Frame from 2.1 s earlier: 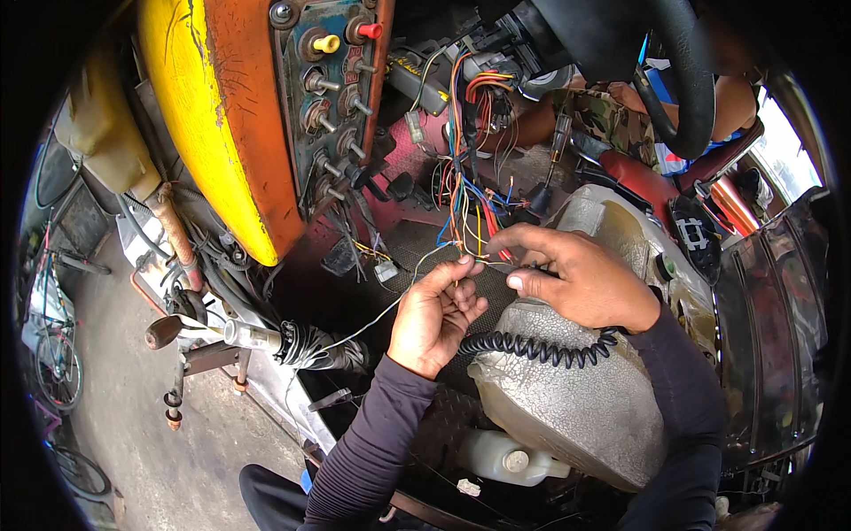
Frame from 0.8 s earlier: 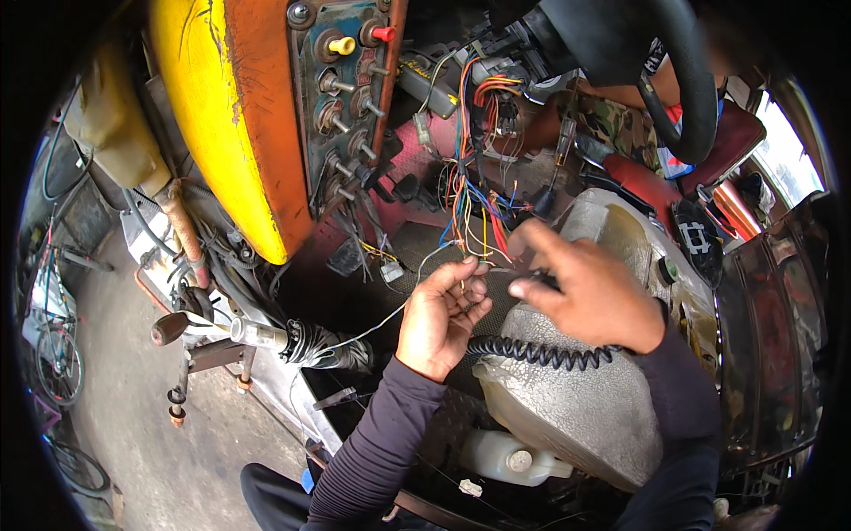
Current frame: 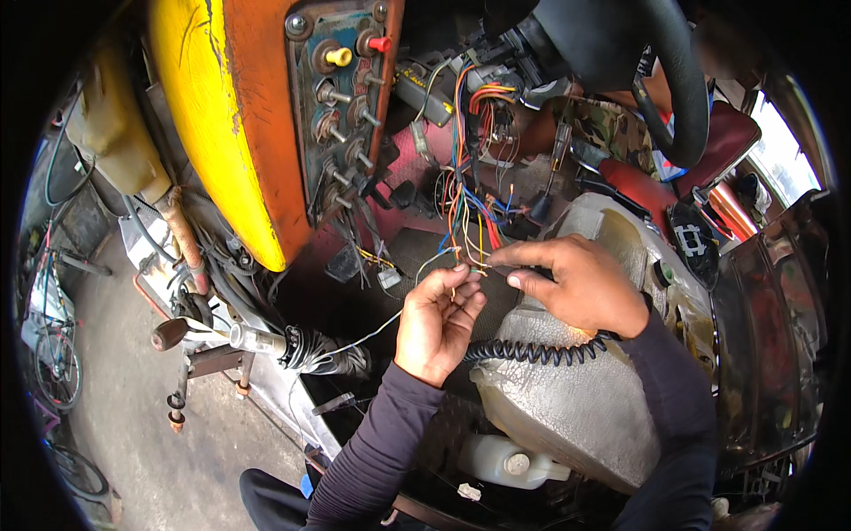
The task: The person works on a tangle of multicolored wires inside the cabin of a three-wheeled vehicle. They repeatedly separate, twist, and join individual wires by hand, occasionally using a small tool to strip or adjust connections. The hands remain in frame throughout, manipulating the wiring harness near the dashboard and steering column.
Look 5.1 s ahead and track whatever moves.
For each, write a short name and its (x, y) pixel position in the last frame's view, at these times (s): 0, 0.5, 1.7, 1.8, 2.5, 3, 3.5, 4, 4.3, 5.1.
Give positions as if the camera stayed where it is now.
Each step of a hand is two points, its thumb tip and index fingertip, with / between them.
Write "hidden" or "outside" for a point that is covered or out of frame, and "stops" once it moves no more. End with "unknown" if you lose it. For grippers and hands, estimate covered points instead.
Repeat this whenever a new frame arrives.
test light probe with black coiled cord: (543, 272) (608, 151) (544, 283) (548, 284) (527, 308) (541, 295) (549, 281) stops
right hand: (516, 281)/(498, 259) (558, 134)/(555, 84) (517, 290)/(524, 258) (518, 297)/(528, 263) (498, 315)/(518, 274) (510, 307)/(529, 269) (525, 288)/(539, 260) stops

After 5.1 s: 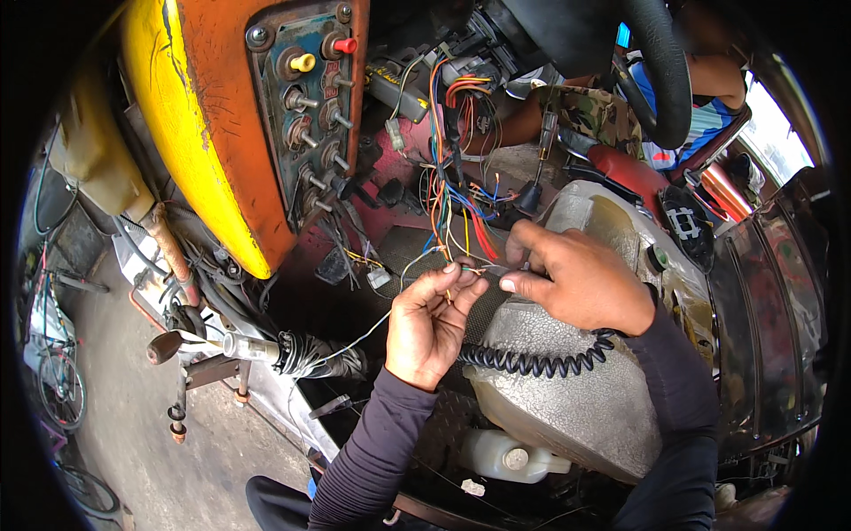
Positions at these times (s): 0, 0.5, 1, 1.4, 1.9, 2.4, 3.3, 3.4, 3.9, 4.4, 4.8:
test light probe with black coiled cord: (535, 275) (536, 278) (535, 273) (504, 40) (493, 21) (529, 288) (532, 289) (553, 264) (498, 9) (523, 307) (500, 298)
right hand: (508, 281)/(522, 252) (506, 286)/(518, 258) (511, 277)/(514, 238) (452, 48)/outside (443, 17)/outside (497, 299)/(510, 278) (483, 301)/(496, 253) (485, 282)/(495, 224) (433, 4)/outside (496, 319)/(514, 298) (471, 307)/(492, 292)

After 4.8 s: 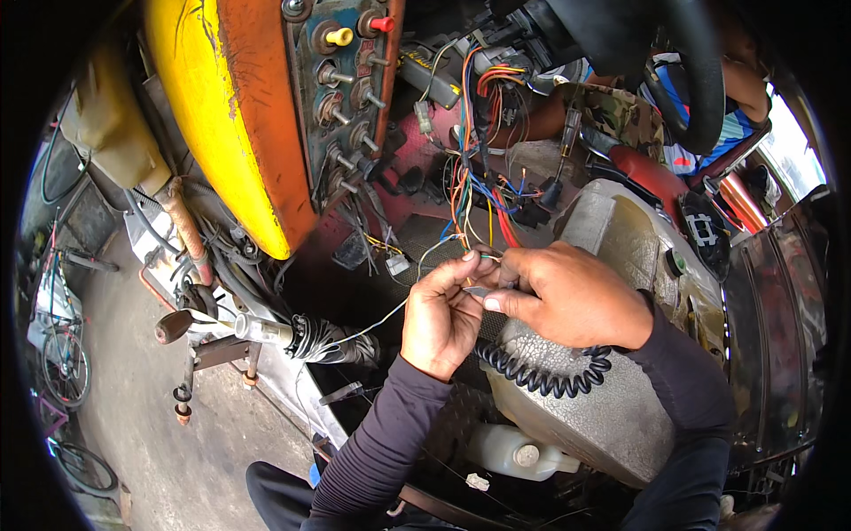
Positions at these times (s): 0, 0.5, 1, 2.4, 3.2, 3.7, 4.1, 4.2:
test light probe with black coiled cord: (524, 291) (568, 261) (575, 256) (597, 265) (667, 259) (651, 266) stops
left hand: (460, 257)/(478, 251) (455, 258)/(472, 254) (452, 261)/(465, 256) (451, 261)/(454, 261) (450, 247)/(469, 259) (449, 244)/(479, 268) (464, 267)/(480, 263) (463, 273)/(476, 265)
right hand: (494, 299)/(515, 285) (524, 273)/(538, 257) (527, 268)/(532, 252) (538, 280)/(559, 270) (639, 242)/(653, 225) (605, 255)/(607, 234) (597, 260)/(594, 240) (593, 257)/(591, 237)

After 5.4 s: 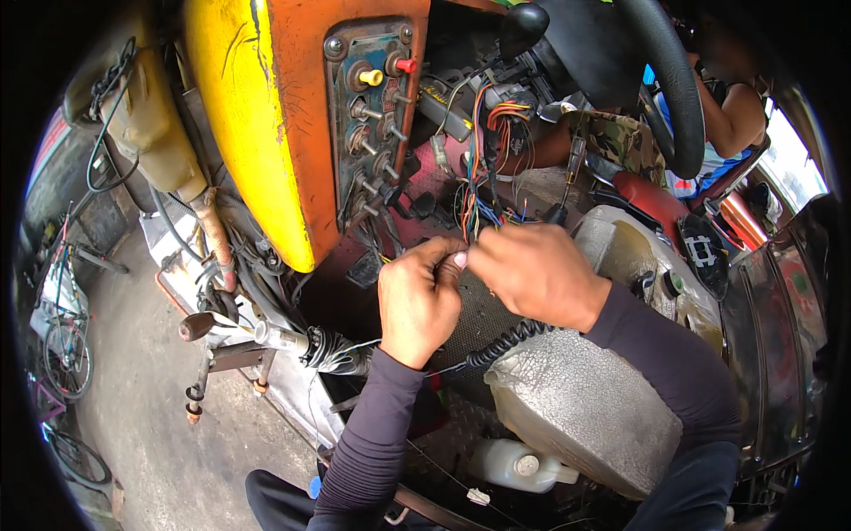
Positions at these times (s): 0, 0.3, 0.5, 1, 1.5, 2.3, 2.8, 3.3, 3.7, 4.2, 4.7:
bundle of multicolored wires: (476, 207) (476, 209) (475, 212) (473, 203) (479, 216) (487, 228) (487, 228) (487, 228) (485, 235) stops
long gray-white wire: (366, 345) (363, 355) (363, 356) (350, 367) (349, 358) (428, 258) (363, 365) (367, 376) (365, 375) (361, 380) (360, 384)
left hand: (461, 260)/(461, 252) (460, 258)/(456, 252) (463, 258)/(460, 252) (454, 244)/(455, 251) (425, 240)/(431, 244) (458, 250)/(459, 249) (446, 258)/(447, 260) (474, 262)/(474, 265) (465, 267)/(468, 265) (465, 272)/(464, 272) (460, 272)/(461, 273)
right hand: (484, 273)/(481, 261) (477, 245)/(487, 273) (472, 254)/(481, 261) (470, 250)/(472, 240) (474, 252)/(474, 250) (529, 273)/(514, 256) (535, 283)/(532, 276) (534, 283)/(535, 277) (532, 286)/(533, 278) (520, 303)/(521, 293) (528, 286)/(522, 260)

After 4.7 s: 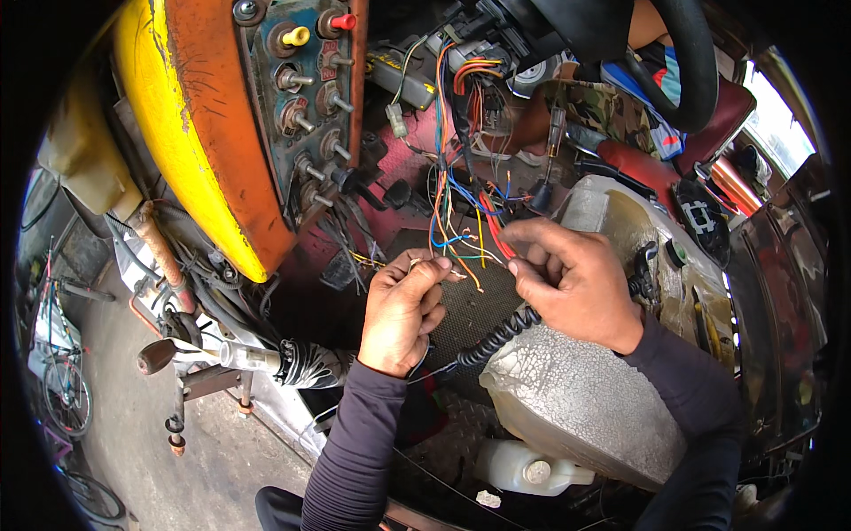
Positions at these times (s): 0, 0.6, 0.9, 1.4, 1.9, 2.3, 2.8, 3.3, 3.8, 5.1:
bundle of multicolored wires: (461, 219) (461, 217) (461, 219) (461, 219) (461, 220) (462, 219) (461, 220) (460, 221) (464, 220) (425, 189)
long gray-white wire: (327, 412) (327, 411) (327, 410) (327, 410) (327, 409) (327, 410) (327, 410) (328, 409) (325, 410) (372, 359)
left hand: (439, 262)/(441, 263) (441, 263)/(441, 262) (441, 263)/(443, 264) (441, 261)/(443, 264) (441, 263)/(445, 263) (443, 262)/(446, 262) (443, 263)/(446, 263) (438, 264)/(443, 261) (436, 267)/(443, 258) (369, 266)/(381, 254)
right hand: (519, 271)/(510, 242) (517, 271)/(487, 209) (516, 270)/(487, 212) (516, 274)/(486, 212) (517, 278)/(487, 210) (515, 274)/(486, 212) (523, 268)/(491, 217) (524, 265)/(497, 213) (525, 272)/(500, 210) (410, 305)/(421, 297)

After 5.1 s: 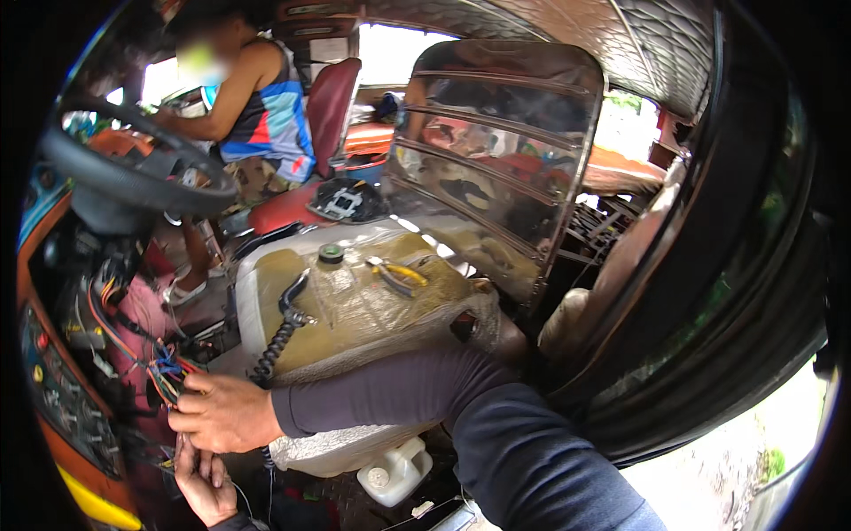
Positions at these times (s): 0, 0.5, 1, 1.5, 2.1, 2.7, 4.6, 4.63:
test light probe with black coiled cord: (290, 295) (290, 295) (290, 295) (319, 269) (251, 340) (242, 364) (245, 385) (245, 386)
bundle of multicolored wires: (162, 365) (189, 360) stops
long gray-white wire: (242, 496) (240, 521) outside outside outside outside (263, 457) (263, 457)
left hand: (182, 439)/(183, 425) (188, 423)/(184, 407) (189, 410)/(188, 399) (186, 405)/(187, 396) (193, 423)/(194, 403) (213, 409)/(218, 404) (206, 403)/(217, 401) (205, 402)/(216, 400)
right hand: (211, 445)/(212, 434) (234, 423)/(224, 417) (265, 292)/(270, 274) (304, 262)/(323, 259) (236, 323)/(226, 313) (226, 349)/(224, 357) (221, 379)/(210, 365) (220, 377)/(209, 364)

